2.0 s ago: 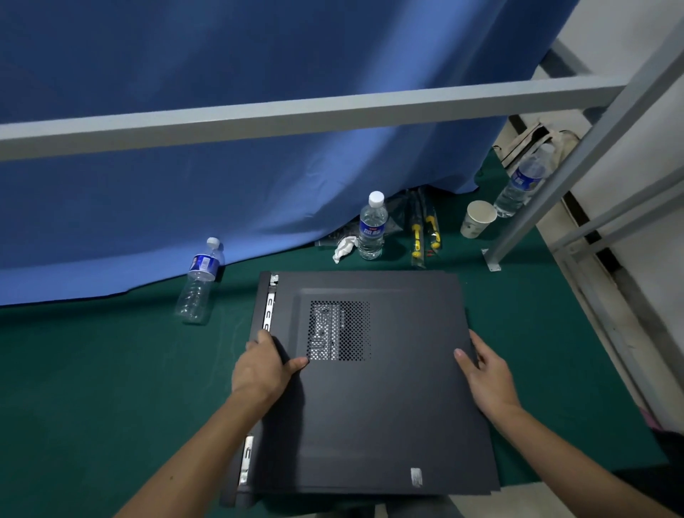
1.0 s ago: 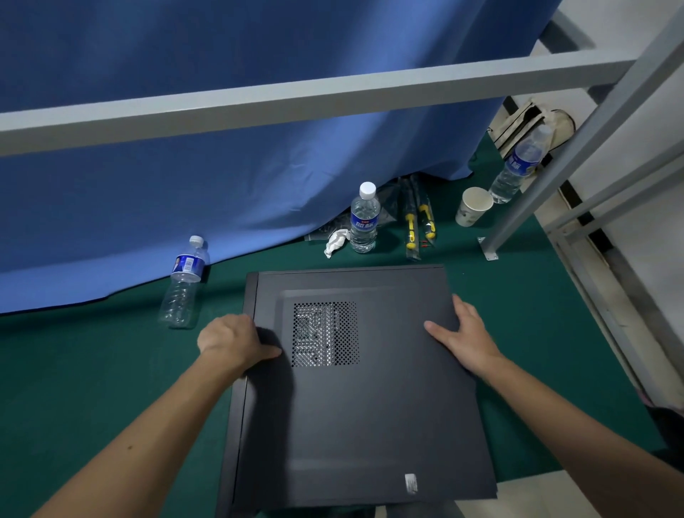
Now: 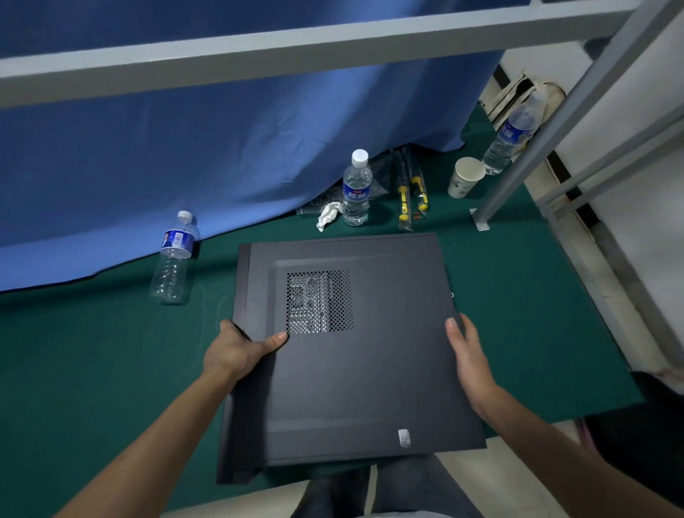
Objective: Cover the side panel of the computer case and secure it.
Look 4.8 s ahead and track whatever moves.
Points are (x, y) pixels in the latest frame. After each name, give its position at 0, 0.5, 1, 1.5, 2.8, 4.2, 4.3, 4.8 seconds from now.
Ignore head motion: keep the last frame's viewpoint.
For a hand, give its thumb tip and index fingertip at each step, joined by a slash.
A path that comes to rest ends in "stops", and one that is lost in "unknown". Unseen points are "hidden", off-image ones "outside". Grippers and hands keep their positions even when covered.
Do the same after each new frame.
dark gray computer side panel: (354, 342) (354, 344) (356, 343) (354, 342) (366, 333) stops
yellow and green screwdriver: hidden hidden hidden hidden (480, 300) (547, 348) (549, 354) (565, 388)
small silver screw: hidden hidden hidden hidden (465, 312) (512, 363) stops
left hand: (286, 334)/(242, 336) (288, 353)/(248, 341) (293, 339)/(246, 335) (294, 338)/(246, 330) (427, 307)/(402, 277) (522, 370)/(523, 360) (535, 378)/(530, 367) (524, 378)/(518, 367)
right hand: (449, 320)/(458, 311) (449, 345)/(463, 326) (430, 314)/(444, 300) (421, 262)/(438, 246) (469, 316)/(476, 314) (526, 368)/(519, 365) (530, 375)/(522, 372) (555, 391)/(584, 404)

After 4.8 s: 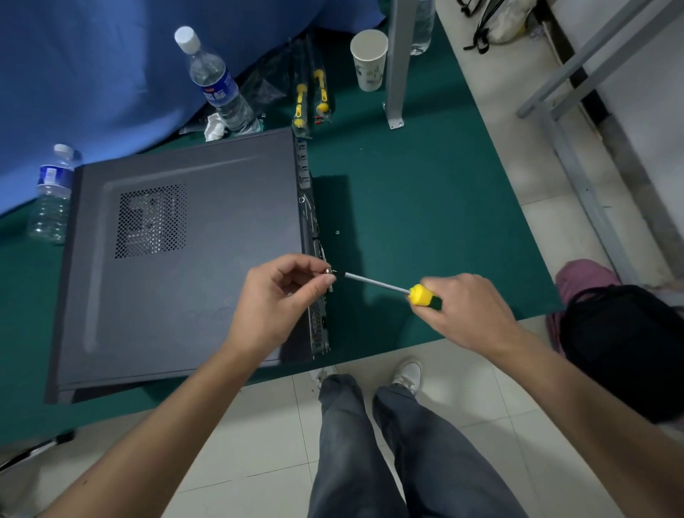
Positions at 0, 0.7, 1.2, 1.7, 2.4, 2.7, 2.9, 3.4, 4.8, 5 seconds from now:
yellow and green screwdriver: (419, 295) (422, 285) (401, 267) (391, 284) (390, 283) stops
small silver screw: (332, 272) (335, 276) (327, 267) (319, 284) stops
left hand: (331, 282)/(329, 270) (332, 277)/(332, 269) (322, 267)/(319, 266) (314, 283)/(314, 283) (295, 261)/(305, 256) (291, 268)/(288, 236) stops
right hand: (410, 298)/(437, 310) (421, 291)/(439, 288) (420, 280)/(419, 260) (412, 292)/(408, 277) (412, 295)/(407, 274) (416, 288)/(409, 274) (416, 280)/(409, 273) (411, 264)/(411, 271) (421, 260)/(421, 260) (420, 253)/(419, 270)

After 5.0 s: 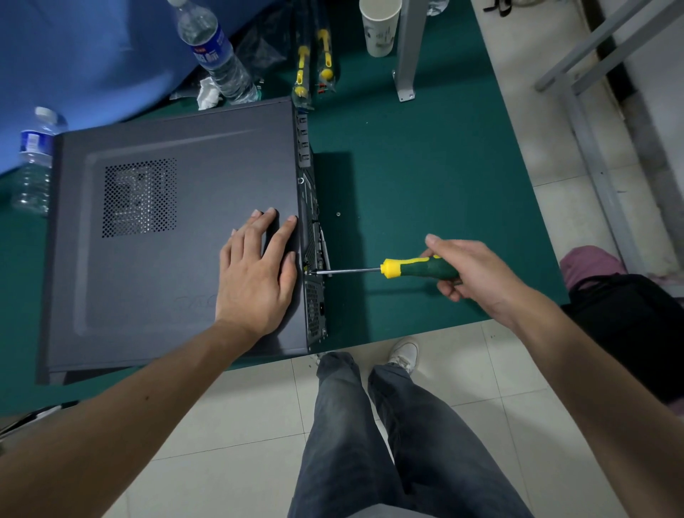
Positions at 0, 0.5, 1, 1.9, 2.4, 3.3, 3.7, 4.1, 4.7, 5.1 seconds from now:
yellow and green screwdriver: (390, 268) (390, 264) (390, 262) (390, 265) (389, 263) (390, 268) (388, 264) (401, 229) (342, 197) (376, 160)
small silver screw: (339, 214) (339, 214) (339, 214) (339, 214) (339, 214) (339, 214) (339, 214) (339, 214) (343, 201) (346, 190)
left hand: (286, 251)/(284, 219) (287, 252)/(284, 218) (286, 253)/(284, 219) (286, 253)/(284, 218) (286, 253)/(284, 219) (287, 253)/(285, 219) (287, 253)/(284, 219) (285, 217)/(281, 193) (277, 168)/(266, 138) (278, 166)/(271, 142)
right hand: (425, 243)/(423, 260) (426, 247)/(432, 254) (425, 249)/(425, 249) (423, 235)/(422, 253) (423, 251)/(427, 250) (422, 253)/(424, 258) (428, 249)/(431, 248) (390, 259)/(390, 249) (340, 212)/(348, 219) (342, 175)/(348, 181)

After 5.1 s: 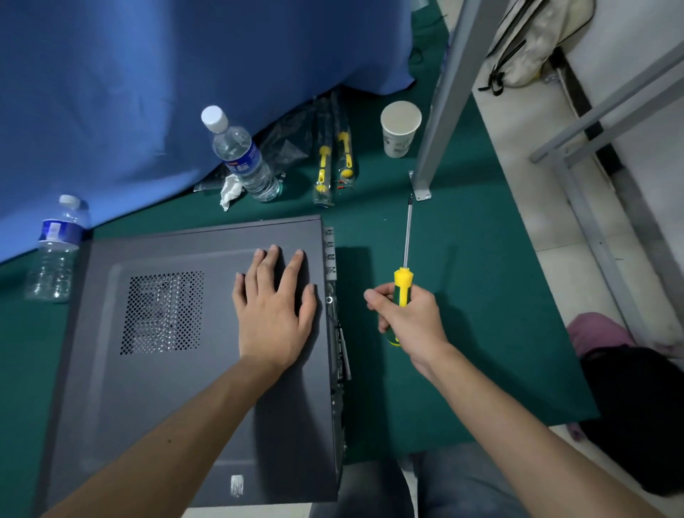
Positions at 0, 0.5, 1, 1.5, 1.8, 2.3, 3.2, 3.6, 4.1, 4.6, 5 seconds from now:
yellow and green screwdriver: (403, 279) (418, 274) (454, 295) (454, 298) (433, 286) (421, 231) (403, 239) (402, 237) (399, 230) stops
small silver screw: (378, 309) (388, 296) (372, 276) (374, 283) (357, 277) (350, 219) (339, 234) (337, 232) (332, 232) stops
left hand: (307, 285)/(299, 257) (391, 307)/(388, 295) (370, 286)/(372, 271) (369, 288)/(373, 280) (352, 275)/(352, 268) (338, 220)/(345, 218) (330, 236)/(334, 234) (330, 235)/(333, 234) (306, 222)/(302, 219) stops
right hand: (369, 292)/(375, 297) (388, 286)/(382, 302) (444, 293)/(481, 312) (446, 295)/(483, 311) (449, 298)/(447, 291) (450, 242)/(449, 225) (434, 245)/(435, 232) (433, 240)/(433, 229) (431, 217)/(435, 220) stops

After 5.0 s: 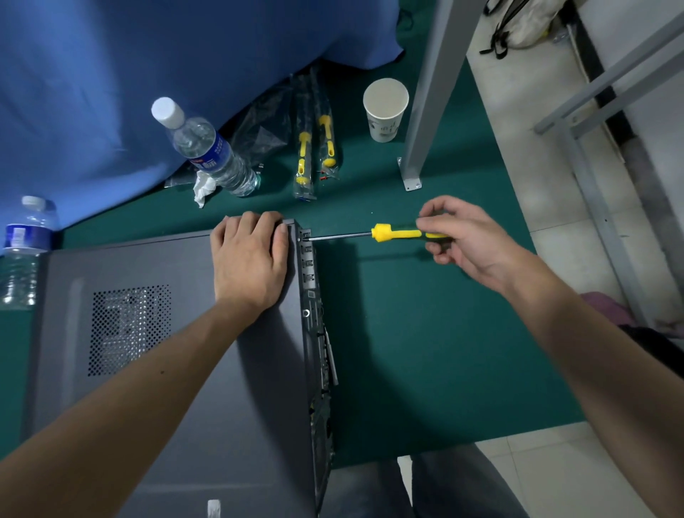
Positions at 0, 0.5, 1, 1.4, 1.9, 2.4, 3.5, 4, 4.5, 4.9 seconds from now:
yellow and green screwdriver: (382, 233) (382, 234) (381, 229) (381, 233) (381, 229) (381, 230) (380, 235) (408, 211) (363, 341) (362, 340)
left hand: (277, 224)/(275, 222) (278, 223)/(275, 222) (278, 223)/(275, 222) (278, 223)/(275, 222) (278, 223)/(275, 222) (278, 223)/(276, 223) (278, 224)/(275, 222) (278, 224)/(276, 221) (280, 223)/(280, 222) (253, 297)/(242, 252)
right hand: (418, 212)/(422, 221) (417, 208)/(417, 220) (419, 206)/(425, 221) (418, 208)/(425, 226) (419, 216)/(424, 212) (419, 212)/(421, 222) (416, 215)/(416, 232) (437, 212)/(440, 229) (352, 371)/(375, 359) (318, 385)/(333, 364)

